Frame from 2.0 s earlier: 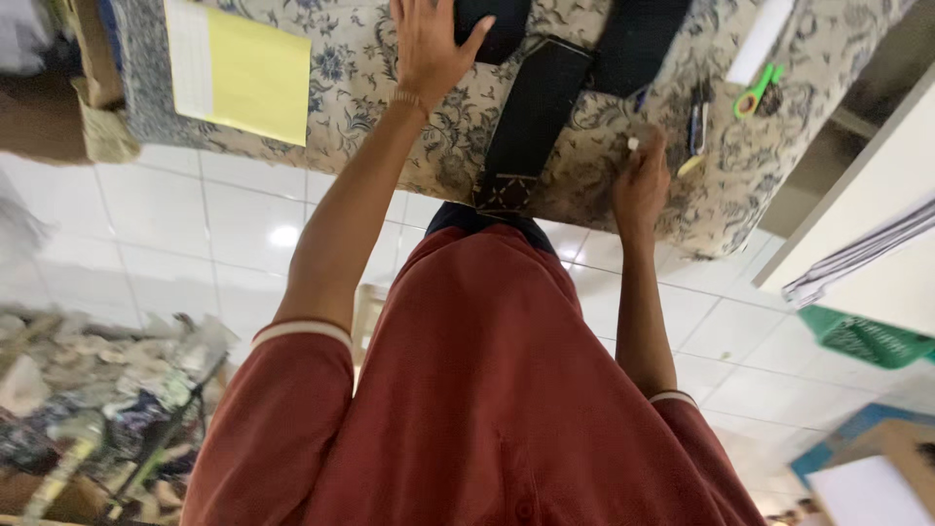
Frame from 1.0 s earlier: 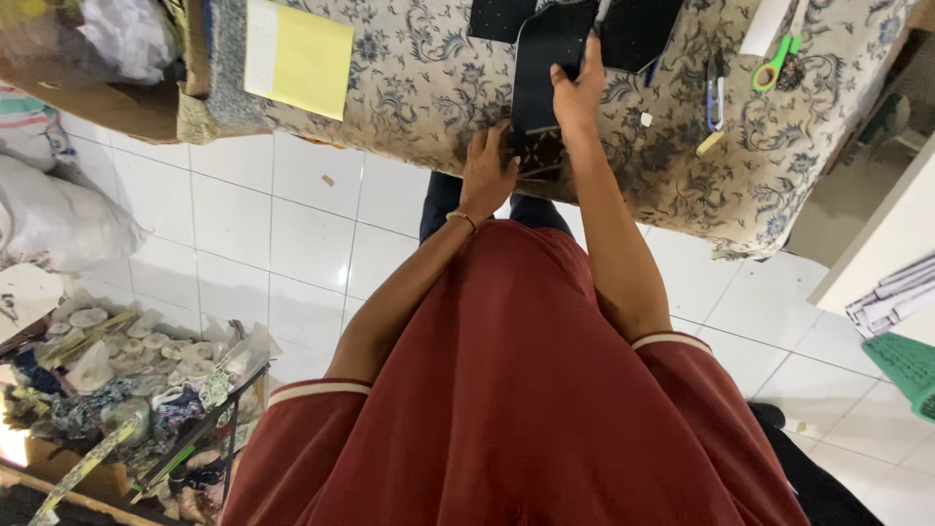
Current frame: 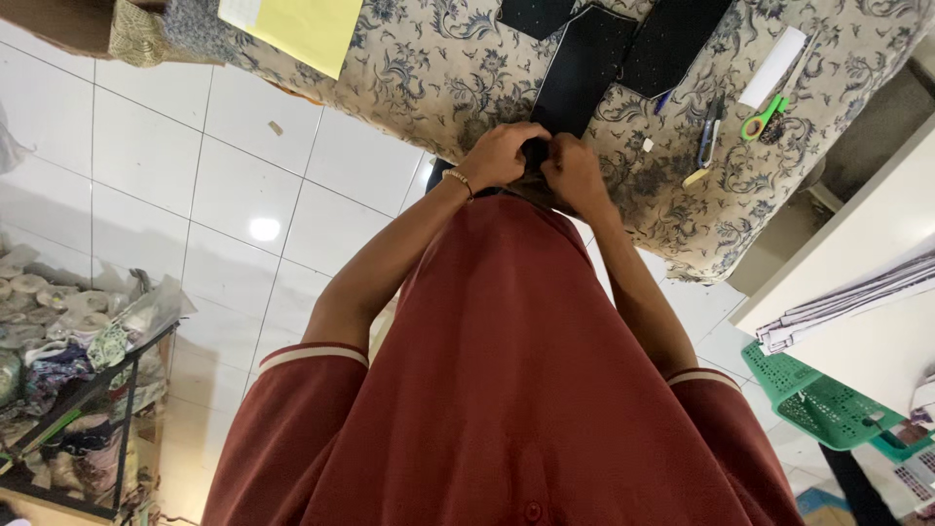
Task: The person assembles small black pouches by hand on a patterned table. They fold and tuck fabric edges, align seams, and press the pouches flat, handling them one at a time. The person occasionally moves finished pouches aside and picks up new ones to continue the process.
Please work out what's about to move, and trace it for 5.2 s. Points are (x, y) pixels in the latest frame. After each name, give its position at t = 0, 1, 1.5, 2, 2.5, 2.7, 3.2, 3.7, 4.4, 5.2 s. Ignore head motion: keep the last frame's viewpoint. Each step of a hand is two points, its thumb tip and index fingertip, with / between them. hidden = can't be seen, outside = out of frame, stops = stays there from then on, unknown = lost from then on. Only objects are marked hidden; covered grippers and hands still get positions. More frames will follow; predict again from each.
left hand: (520, 152)/(547, 136) (518, 137)/(528, 145) (534, 130)/(533, 120) (521, 126)/(532, 132) (527, 144)/(540, 135) (535, 120)/(526, 103) (520, 130)/(536, 137) (536, 141)/(537, 130) (525, 122)/(517, 108) (530, 122)/(520, 112)
right hand: (552, 162)/(554, 153) (538, 168)/(538, 155) (561, 135)/(565, 131) (541, 164)/(542, 156) (559, 142)/(564, 138) (541, 164)/(548, 155) (540, 166)/(542, 160) (563, 140)/(566, 140) (533, 169)/(534, 161) (549, 127)/(555, 127)

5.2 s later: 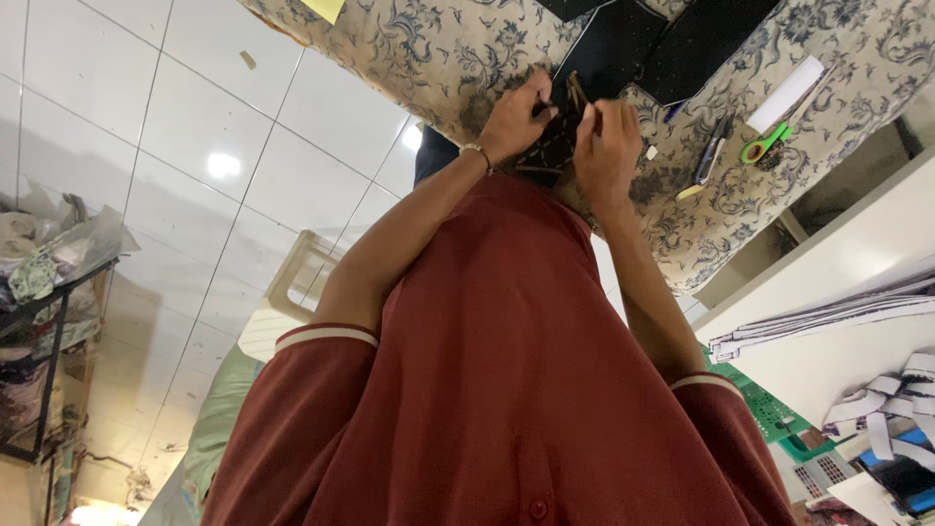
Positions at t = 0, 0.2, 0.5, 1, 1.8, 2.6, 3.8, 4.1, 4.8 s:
left hand: (553, 109)/(545, 97) (543, 101)/(539, 95) (538, 111)/(550, 121) (555, 113)/(554, 100) (543, 132)/(557, 128) (562, 119)/(562, 102) (559, 115)/(554, 101) (549, 101)/(541, 93) (551, 121)/(553, 112)
right hand: (576, 119)/(581, 119) (547, 155)/(559, 136) (550, 154)/(554, 146) (581, 127)/(588, 129) (580, 148)/(576, 143) (590, 124)/(593, 127) (568, 131)/(571, 133) (546, 155)/(551, 142) (566, 132)/(571, 133)

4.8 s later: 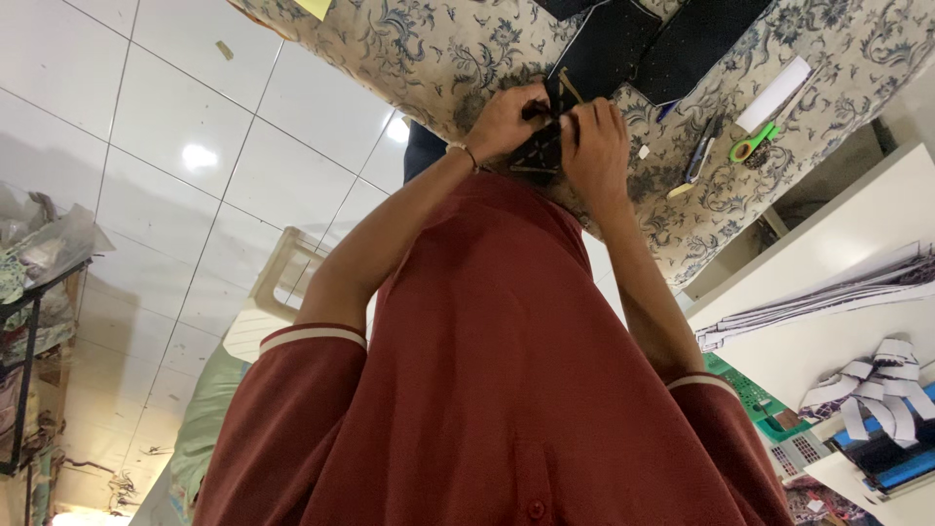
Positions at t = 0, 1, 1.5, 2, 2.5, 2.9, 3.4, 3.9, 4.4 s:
left hand: (546, 118)/(549, 108) (540, 124)/(547, 113) (545, 105)/(530, 94) (532, 116)/(543, 120) (544, 125)/(543, 114) (534, 105)/(526, 97) (533, 125)/(545, 120) (536, 101)/(538, 88) (532, 125)/(546, 117)
right hand: (562, 129)/(567, 130) (575, 127)/(576, 125) (531, 162)/(540, 151) (554, 153)/(549, 147) (570, 128)/(571, 125) (538, 159)/(542, 144) (562, 144)/(564, 139) (539, 158)/(545, 143) (557, 147)/(562, 138)

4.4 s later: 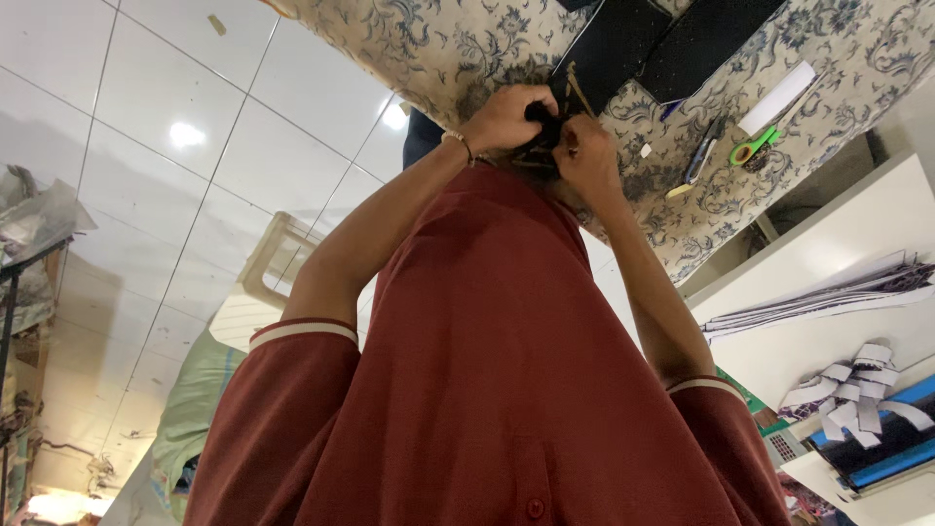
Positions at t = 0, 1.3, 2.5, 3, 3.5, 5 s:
left hand: (536, 123)/(550, 115) (534, 121)/(549, 128) (538, 110)/(531, 100) (532, 121)/(544, 113) (546, 136)/(549, 68) (538, 96)/(526, 100)
right hand: (560, 145)/(565, 137) (569, 152)/(561, 144) (548, 154)/(544, 146) (562, 141)/(555, 135) (587, 88)/(594, 73) (562, 162)/(563, 140)

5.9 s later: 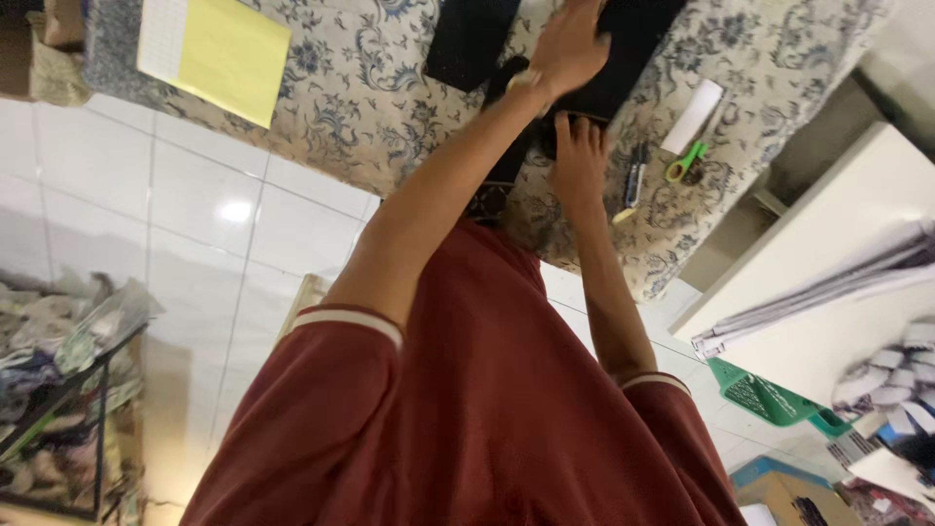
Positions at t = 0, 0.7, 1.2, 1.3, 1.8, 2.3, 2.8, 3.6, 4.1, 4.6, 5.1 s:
black fabric stack with gold-patterned end and chalk cross: (507, 158) (481, 143) (484, 145) (484, 144) (480, 156) (507, 146) (479, 145) outside outside outside outside
black fabric strip with gold-patterned end: (614, 61) (627, 25) stops
small white tailor's chalk: hidden (552, 198) (466, 187) (472, 190) (500, 207) (526, 224) (617, 154) stops
left hand: (601, 32)/(602, 7) (468, 180)/(447, 153) (468, 205)/(463, 143) (465, 209)/(461, 145) (461, 216)/(440, 143) (473, 205)/(464, 171) (439, 209)/(436, 164) (429, 94)/(396, 66) (418, 99)/(396, 82) (421, 162)/(411, 158) (392, 202)/(383, 198)
right hand: (566, 151)/(562, 114) (552, 198)/(560, 195) (475, 188)/(476, 186) (470, 177)/(472, 177) (480, 198)/(473, 188) (514, 219)/(522, 210) (503, 119)/(526, 93) outside outside (516, 197)/(521, 184) (549, 180)/(556, 174)

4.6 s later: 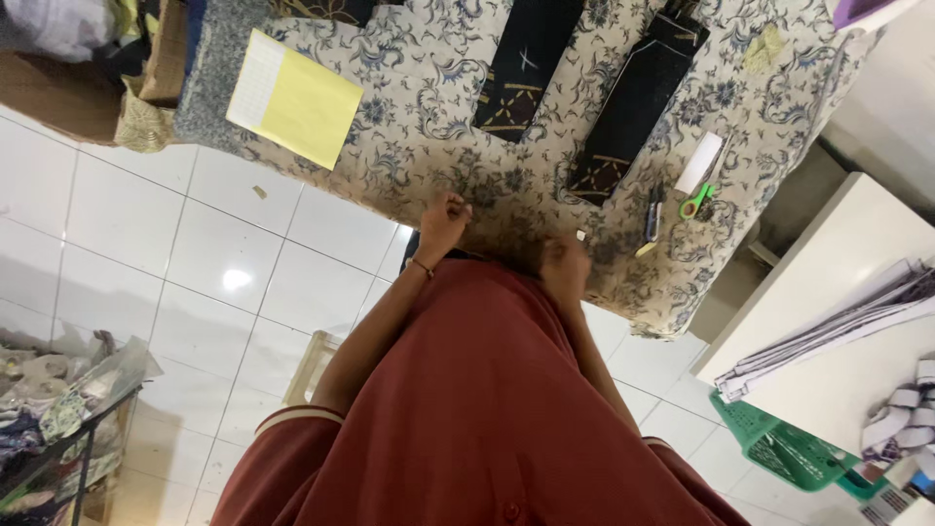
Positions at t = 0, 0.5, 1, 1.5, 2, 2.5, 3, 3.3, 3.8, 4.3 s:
dark brown-patterned fabric pocket piece: hidden hidden outside outside outside outside outside outside (435, 158) (497, 196)
left hand: (470, 205)/(461, 201) (440, 238)/(431, 234) (321, 23)/(307, 24) outside outside outside outside outside (433, 133)/(428, 96) (491, 205)/(472, 167)
right hand: (554, 241)/(558, 231) (584, 230)/(590, 225) (553, 210)/(562, 200) (416, 219)/(433, 215) (393, 223)/(409, 225) (386, 209)/(402, 211) (389, 186)/(401, 187) (378, 123)/(414, 115) (435, 196)/(441, 186) (506, 231)/(511, 213)

